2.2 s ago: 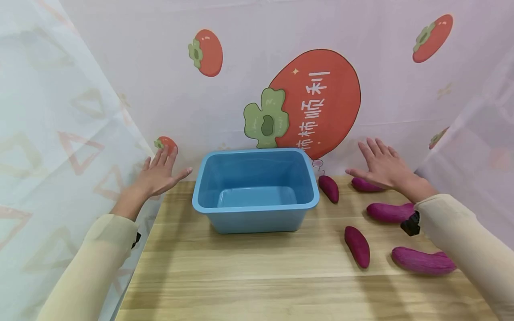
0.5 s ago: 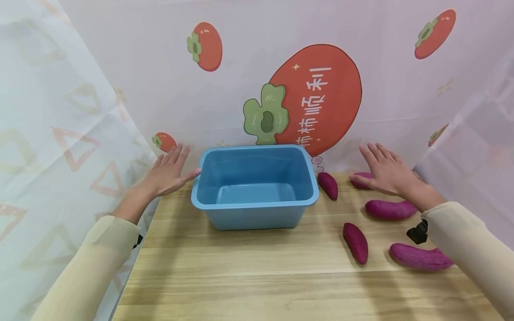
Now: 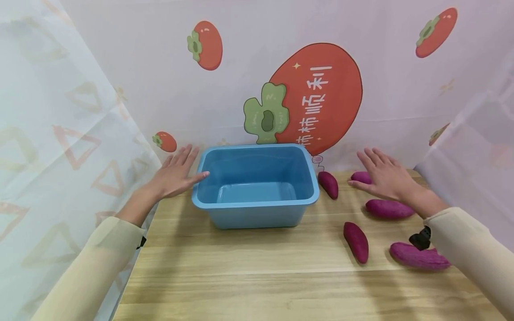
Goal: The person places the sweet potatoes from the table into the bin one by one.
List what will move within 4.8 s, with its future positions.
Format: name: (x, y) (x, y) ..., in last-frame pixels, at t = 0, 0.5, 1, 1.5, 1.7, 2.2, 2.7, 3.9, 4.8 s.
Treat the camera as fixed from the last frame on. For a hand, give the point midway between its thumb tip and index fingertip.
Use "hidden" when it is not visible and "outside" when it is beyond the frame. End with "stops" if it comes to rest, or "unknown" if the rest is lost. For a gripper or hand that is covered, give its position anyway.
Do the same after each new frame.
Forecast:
right hand: (357, 168) (357, 176) (356, 184) (352, 194) (350, 197) (349, 206) (346, 215) (345, 235) (344, 244)

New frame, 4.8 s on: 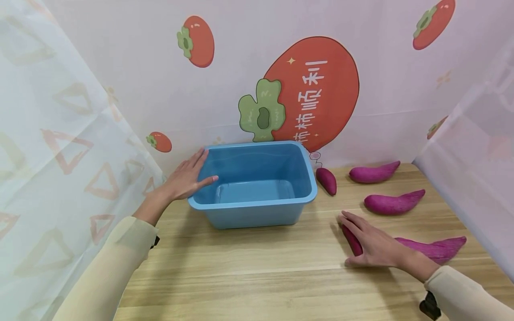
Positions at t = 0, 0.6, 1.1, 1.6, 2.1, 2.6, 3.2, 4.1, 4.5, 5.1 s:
small dark purple sweet potato: (354, 238) (354, 238) (354, 238) (354, 237) (354, 233) (354, 222) (355, 210) (353, 181) (349, 172) (339, 164)
right hand: (343, 241) (342, 241) (347, 237) (350, 235) (348, 230) (350, 221) (350, 208) (348, 180) (344, 172) (332, 164)

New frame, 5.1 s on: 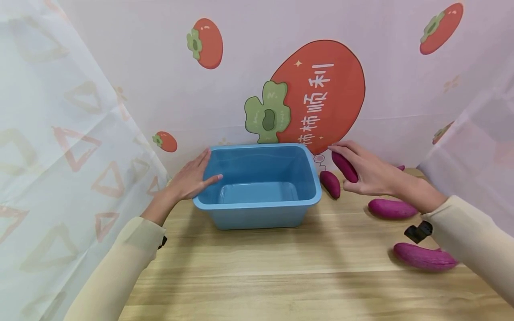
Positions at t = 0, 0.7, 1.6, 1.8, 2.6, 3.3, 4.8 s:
small dark purple sweet potato: (345, 166) (330, 158) (312, 150) (308, 150) (291, 153) (281, 154) (231, 202)
right hand: (337, 166) (322, 160) (305, 153) (302, 153) (284, 157) (272, 157) (278, 152)

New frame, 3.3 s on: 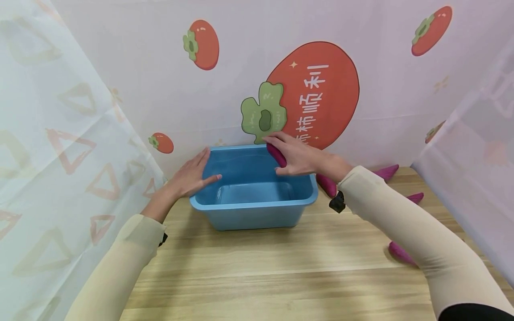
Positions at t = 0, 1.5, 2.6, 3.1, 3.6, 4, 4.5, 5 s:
small dark purple sweet potato: (277, 154) (229, 201) stops
right hand: (268, 157) (275, 152) (295, 149) (306, 148) (314, 149) (318, 151) (321, 155) (323, 159)

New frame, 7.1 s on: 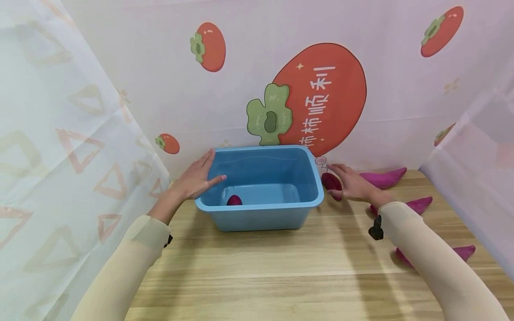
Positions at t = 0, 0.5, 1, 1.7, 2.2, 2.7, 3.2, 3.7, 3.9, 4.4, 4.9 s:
small dark purple sweet potato: (332, 185) (332, 185) (331, 184) (330, 185) (330, 185) (329, 185) (330, 184) (333, 181) (334, 180) (336, 177) (339, 174)

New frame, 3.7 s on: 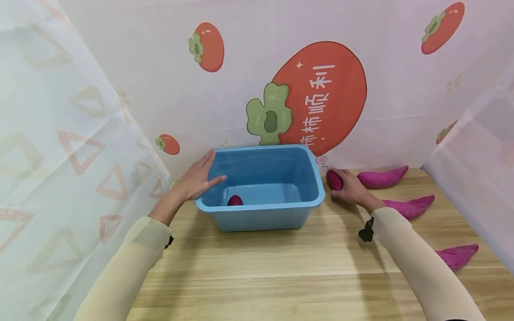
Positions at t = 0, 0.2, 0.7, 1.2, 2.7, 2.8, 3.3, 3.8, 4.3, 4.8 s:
small dark purple sweet potato: (334, 180) (335, 179) (337, 176) (340, 174) (339, 162) (339, 162) (337, 159) (332, 155) (330, 152) (326, 151)
right hand: (332, 181) (333, 180) (335, 176) (337, 173) (336, 163) (335, 162) (333, 159) (328, 156) (326, 154) (323, 153)

